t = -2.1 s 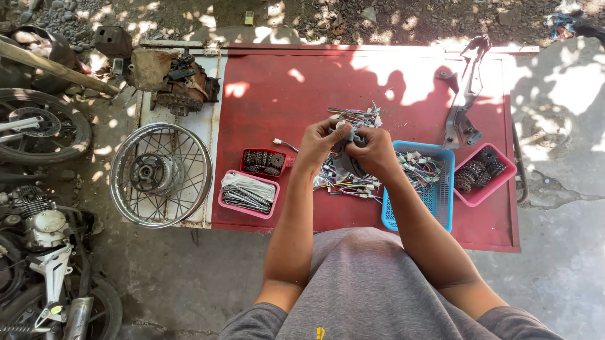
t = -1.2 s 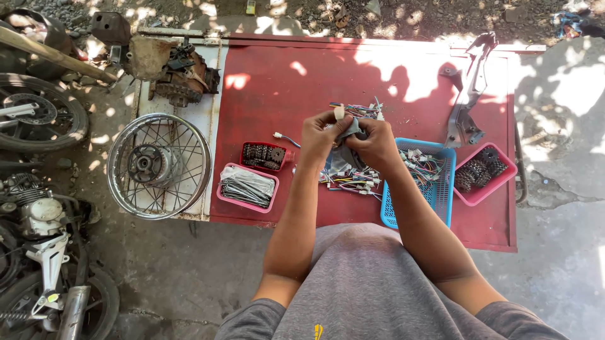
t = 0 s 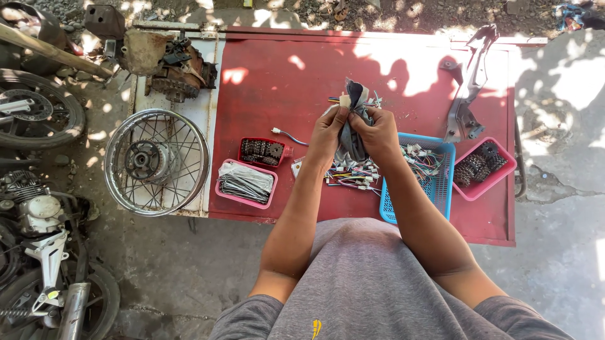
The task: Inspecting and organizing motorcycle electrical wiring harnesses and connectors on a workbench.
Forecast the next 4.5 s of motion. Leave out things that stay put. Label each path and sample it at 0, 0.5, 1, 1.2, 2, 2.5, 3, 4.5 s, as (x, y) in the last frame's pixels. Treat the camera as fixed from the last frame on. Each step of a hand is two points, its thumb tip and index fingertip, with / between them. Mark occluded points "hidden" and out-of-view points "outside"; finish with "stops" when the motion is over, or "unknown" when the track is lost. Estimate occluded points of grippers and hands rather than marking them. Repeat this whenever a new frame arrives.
grey-blue cleaning rag: (354, 127) (346, 134) (361, 124) (362, 125) (360, 130) (357, 133) (353, 131) (360, 150)
short wire harness with white connectors: (345, 106) (327, 101) (348, 107) (352, 111) (354, 113) (347, 112) (345, 110) (356, 119)
left hand: (346, 107)/(353, 115) (324, 96)/(333, 92) (348, 108)/(357, 104) (350, 110)/(359, 102) (352, 115)/(360, 106) (351, 114)/(354, 108) (352, 114)/(355, 109) (351, 120)/(367, 118)
right hand: (347, 115)/(349, 122) (346, 133)/(348, 136) (359, 109)/(359, 118) (357, 116)/(357, 121) (358, 121)/(358, 125) (347, 126)/(352, 129) (355, 124)/(348, 124) (353, 133)/(353, 139)

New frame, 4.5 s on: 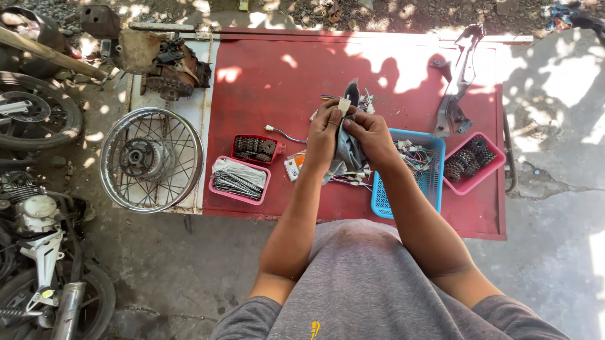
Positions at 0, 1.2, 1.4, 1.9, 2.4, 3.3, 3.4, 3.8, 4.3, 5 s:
grey-blue cleaning rag: (348, 140) (386, 163) (370, 149) (339, 154) (324, 152) (335, 142) (333, 142) (340, 132) (342, 143) (333, 141)
short wire harness with white connectors: (344, 110) (325, 127) (349, 131) (325, 127) (320, 118) (331, 112) (326, 111) (329, 108) (334, 113) (324, 108)
left hand: (339, 110)/(355, 108) (316, 119)/(330, 119) (352, 127)/(359, 124) (334, 126)/(335, 123) (324, 119)/(333, 121) (335, 115)/(344, 116) (329, 113)/(342, 114) (333, 106)/(342, 104) (337, 109)/(347, 113) (328, 104)/(341, 108)
right hand: (341, 123)/(341, 130) (383, 146)/(378, 147) (367, 138)/(362, 135) (334, 136)/(333, 138) (321, 129)/(320, 133) (331, 125)/(326, 126) (330, 123)/(327, 125) (349, 112)/(345, 123) (339, 128)/(339, 133) (329, 120)/(326, 121)

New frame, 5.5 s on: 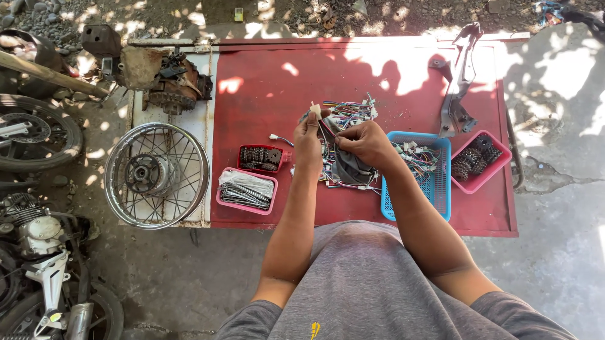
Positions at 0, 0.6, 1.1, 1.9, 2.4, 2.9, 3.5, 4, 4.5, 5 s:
grey-blue cleaning rag: (351, 162) (342, 151) (344, 153) (336, 154) (345, 167) (362, 149) (355, 140) (365, 148) (398, 156) (398, 155)
short wire harness with white connectors: (322, 123) (328, 117) (331, 121) (328, 123) (313, 130) (320, 125) (346, 125) (345, 133) (373, 159) (386, 178)
left hand: (309, 114)/(324, 112) (326, 117)/(338, 120) (339, 120)/(349, 120) (331, 119)/(344, 118) (296, 112)/(309, 110) (309, 114)/(324, 114) (354, 123)/(367, 121) (342, 114)/(352, 114) (379, 148)/(384, 152) (400, 160)/(402, 167)
right hand: (339, 144)/(333, 142) (341, 123)/(338, 119) (340, 135)/(339, 136) (328, 132)/(326, 127) (337, 151)/(332, 153) (380, 114)/(371, 113) (356, 132)/(353, 131) (366, 149)/(363, 152) (412, 153)/(406, 144) (413, 152)/(401, 162)

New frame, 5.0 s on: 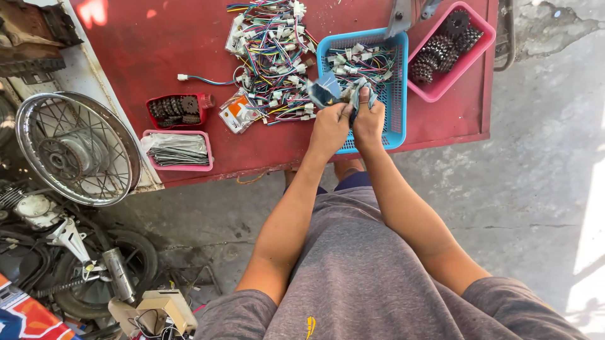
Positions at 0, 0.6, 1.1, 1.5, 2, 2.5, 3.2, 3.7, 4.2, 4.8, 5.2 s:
grey-blue cleaning rag: (348, 97) (352, 95) (355, 140) (367, 146) (357, 122) (329, 130) (335, 123) (336, 129) (353, 119) (323, 113) (297, 108)
short wire harness with white connectors: (347, 110) (350, 105) (345, 110) (367, 123) (353, 124) (387, 109) (387, 109) (387, 109) hidden hidden hidden
short wire harness with white connectors: hidden hidden hidden hidden hidden hidden hidden (320, 121) (337, 105) (333, 123) (294, 129)
left hand: (350, 108)/(356, 115) (349, 102)/(350, 121) (339, 109)/(343, 109) (365, 132)/(367, 120) (343, 123)/(347, 122) (316, 121)/(319, 118) (316, 123)/(320, 122) (317, 127)/(317, 124) (337, 109)/(336, 110) (335, 135)/(342, 125) (289, 146)/(305, 147)
right hand: (367, 90)/(354, 106) (362, 80)/(356, 102) (342, 119)/(344, 112) (365, 124)/(368, 124) (354, 111)/(354, 112) (322, 115)/(330, 100) (332, 104)/(339, 97) (328, 113)/(330, 110) (348, 93)/(347, 90) (333, 103)/(333, 119) (320, 88)/(309, 105)

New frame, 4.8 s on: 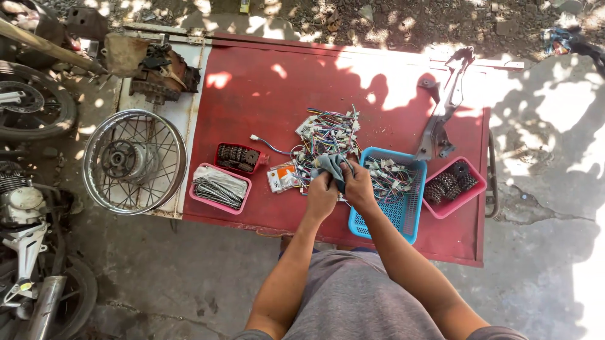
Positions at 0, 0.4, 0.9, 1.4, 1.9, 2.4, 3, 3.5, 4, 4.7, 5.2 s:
grey-blue cleaning rag: (332, 167) (317, 153) (287, 141) (298, 149) (302, 149) (302, 148) (293, 145) (282, 150) (296, 146) stops
short wire harness with white connectors: (336, 177) (311, 160) (287, 161) (295, 159) (294, 152) (295, 151) (291, 148) (287, 143) (277, 137) (288, 143) (288, 143)
left hand: (335, 184)/(341, 180) (306, 163)/(316, 169) (284, 160)/(292, 164) (289, 161)/(297, 166) (284, 152)/(293, 160) (289, 154)/(294, 159) (281, 147)/(293, 168) (278, 143)/(285, 166) (266, 142)/(283, 150) (283, 151)/(292, 157) (280, 150)/(288, 154)
right hand: (341, 162)/(337, 175) (336, 145)/(326, 152) (302, 137)/(299, 147) (312, 144)/(312, 140) (304, 138)/(306, 140) (307, 136)/(306, 139) (297, 140)/(297, 141) (287, 146)/(283, 140) (306, 137)/(309, 145) (296, 143)/(305, 148) (299, 143)/(305, 150)

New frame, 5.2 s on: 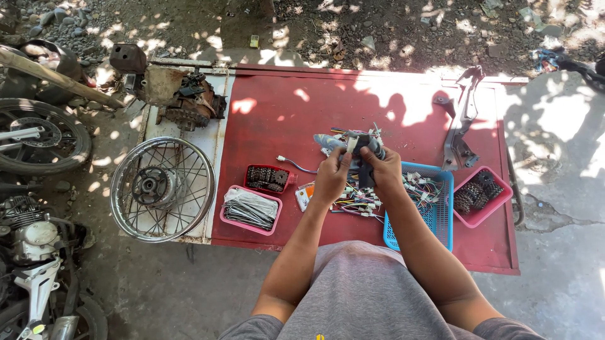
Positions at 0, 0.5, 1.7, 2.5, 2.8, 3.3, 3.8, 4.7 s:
grey-blue cleaning rag: (361, 153) (358, 157) (348, 176) (312, 176) (313, 179) (319, 180) (333, 179) (374, 181)
short wire harness with white connectors: (352, 148) (352, 149) (341, 157) (321, 161) (314, 160) (322, 162) (334, 159) (374, 158)
left hand: (348, 153)/(353, 158) (348, 152)/(354, 160) (340, 157)/(344, 171) (313, 163)/(310, 184) (306, 163)/(312, 178) (315, 167)/(317, 182) (329, 163)/(330, 180) (370, 158)/(373, 154)
right hand: (361, 148)/(366, 155) (363, 148)/(364, 156) (344, 159)/(349, 164) (314, 161)/(315, 165) (312, 164)/(317, 167) (316, 165)/(319, 166) (333, 163)/(335, 163) (374, 162)/(372, 165)

